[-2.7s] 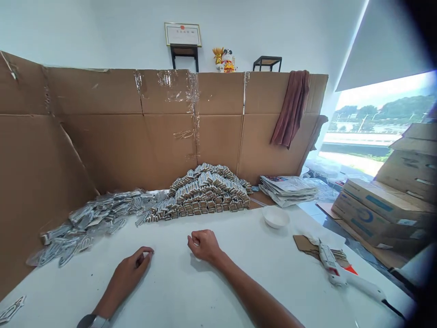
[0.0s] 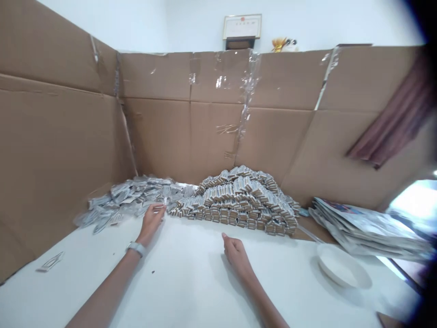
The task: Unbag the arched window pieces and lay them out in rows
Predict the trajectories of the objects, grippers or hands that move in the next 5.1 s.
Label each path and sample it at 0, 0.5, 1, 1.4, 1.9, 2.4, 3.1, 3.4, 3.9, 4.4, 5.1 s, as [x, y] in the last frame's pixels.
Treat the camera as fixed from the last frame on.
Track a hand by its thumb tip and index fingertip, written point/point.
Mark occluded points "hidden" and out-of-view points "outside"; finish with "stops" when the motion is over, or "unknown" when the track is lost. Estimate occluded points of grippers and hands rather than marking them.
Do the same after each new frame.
clear plastic bag of window pieces: hidden hidden hidden hidden hidden hidden [154, 194] [186, 257] [206, 274] stops
small stack of white window pieces: [161, 209] [220, 179] [233, 177] [232, 178] hidden hidden hidden hidden hidden hidden hidden
left hand: [168, 204]/[163, 205] [223, 184]/[215, 181] [236, 178]/[229, 180] [236, 179]/[231, 181] [202, 169]/[200, 172] unknown

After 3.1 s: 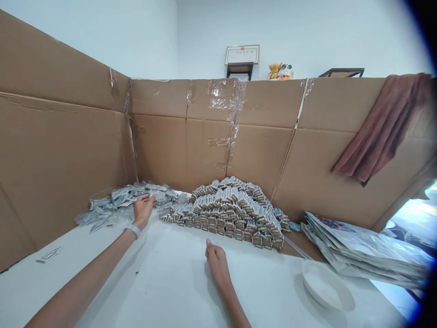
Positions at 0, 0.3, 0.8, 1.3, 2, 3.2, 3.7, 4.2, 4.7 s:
clear plastic bag of window pieces: [147, 200] [167, 261] [183, 279] stops
clear plastic bag of window pieces: hidden hidden hidden [182, 193] [177, 186] [170, 275] stops
clear plastic bag of window pieces: hidden hidden hidden hidden hidden [164, 203] [163, 213] [222, 258] [221, 263]
left hand: [158, 195]/[155, 195] [169, 247]/[166, 249] [175, 201]/[173, 207] [187, 193]/[184, 191] [177, 181]/[171, 183] [164, 209]/[164, 207] [165, 217]/[161, 215] [229, 261]/[218, 258] [217, 258]/[215, 258]
right hand: [208, 239]/[211, 258] [208, 239]/[212, 260] [208, 239]/[209, 262] [208, 235]/[207, 260] [209, 236]/[207, 261] [208, 238]/[206, 262] [208, 239]/[206, 263] [232, 251]/[225, 255] [229, 255]/[223, 252]

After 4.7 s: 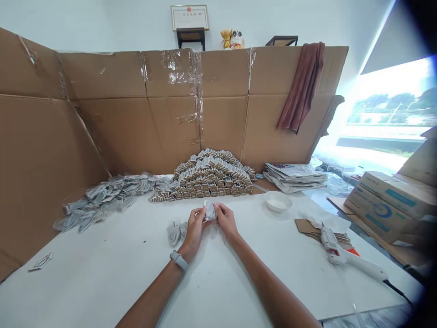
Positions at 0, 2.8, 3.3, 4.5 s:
clear plastic bag of window pieces: [210, 211] [248, 201] [263, 254] hidden
left hand: [206, 208]/[206, 210] [213, 215]/[210, 216] [214, 214]/[210, 217] [219, 216]/[217, 216]
right hand: [215, 204]/[211, 206] [237, 216]/[236, 200] [266, 258]/[261, 255] [220, 210]/[217, 214]

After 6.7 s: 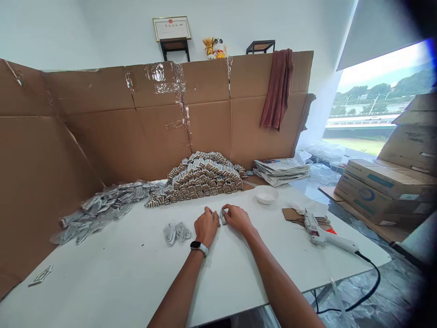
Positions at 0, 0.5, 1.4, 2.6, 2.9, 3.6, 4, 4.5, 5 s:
clear plastic bag of window pieces: [182, 232] [184, 230] [205, 211] [203, 212] [204, 212] [203, 208] [201, 210] [203, 212] [208, 208]
left hand: [215, 212]/[212, 214] [187, 228]/[183, 224] [203, 204]/[197, 200] [197, 205]/[191, 206] [199, 209]/[198, 209] [196, 205]/[191, 207] [199, 207]/[191, 206] [204, 212]/[202, 212] [211, 218]/[209, 210]
right hand: [225, 214]/[223, 210] [228, 207]/[226, 208] [215, 217]/[208, 205] [209, 215]/[204, 211] [210, 215]/[204, 210] [210, 213]/[202, 207] [210, 215]/[199, 204] [210, 218]/[199, 203] [213, 212]/[208, 202]

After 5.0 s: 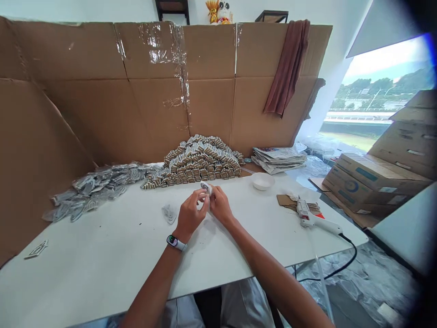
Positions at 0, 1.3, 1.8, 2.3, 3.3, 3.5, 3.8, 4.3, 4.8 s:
gray arched window piece: hidden hidden [202, 202] [230, 192] [228, 199] [227, 200] [227, 200] hidden hidden
gray arched window piece: hidden [193, 195] [202, 205] [196, 200] [198, 204] [199, 206] [201, 206] stops
left hand: [209, 200]/[207, 193] [188, 189]/[187, 189] [199, 193]/[199, 190] [197, 193]/[195, 191] [198, 196]/[200, 200] [200, 199]/[200, 200] [200, 200]/[199, 202] [201, 199]/[200, 199] [199, 196]/[200, 194]
right hand: [211, 196]/[205, 186] [373, 224]/[383, 204] [198, 196]/[198, 191] [227, 188]/[230, 188] [228, 195]/[232, 196] [227, 196]/[231, 196] [226, 196]/[230, 196] [217, 194]/[217, 187] [202, 202]/[205, 191]

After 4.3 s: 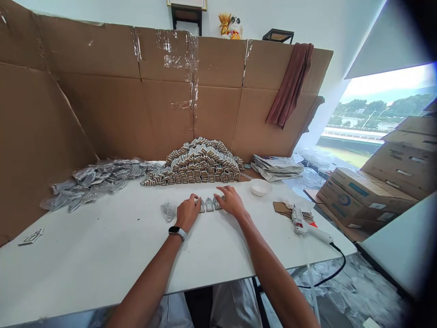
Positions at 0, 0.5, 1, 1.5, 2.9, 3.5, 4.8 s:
clear plastic bag of window pieces: [168, 211] [168, 211] [168, 211] [170, 215] [192, 198] [189, 199] [191, 205]
left hand: [200, 199]/[199, 200] [199, 196]/[200, 195] [165, 194]/[168, 193] [179, 201]/[168, 202] [180, 198]/[184, 197] [187, 199]/[186, 193] [186, 197]/[185, 201]
right hand: [216, 196]/[217, 189] [202, 203]/[204, 193] [201, 196]/[203, 187] [201, 197]/[200, 194] [195, 197]/[193, 198] [195, 200]/[191, 199] [198, 200]/[194, 207]

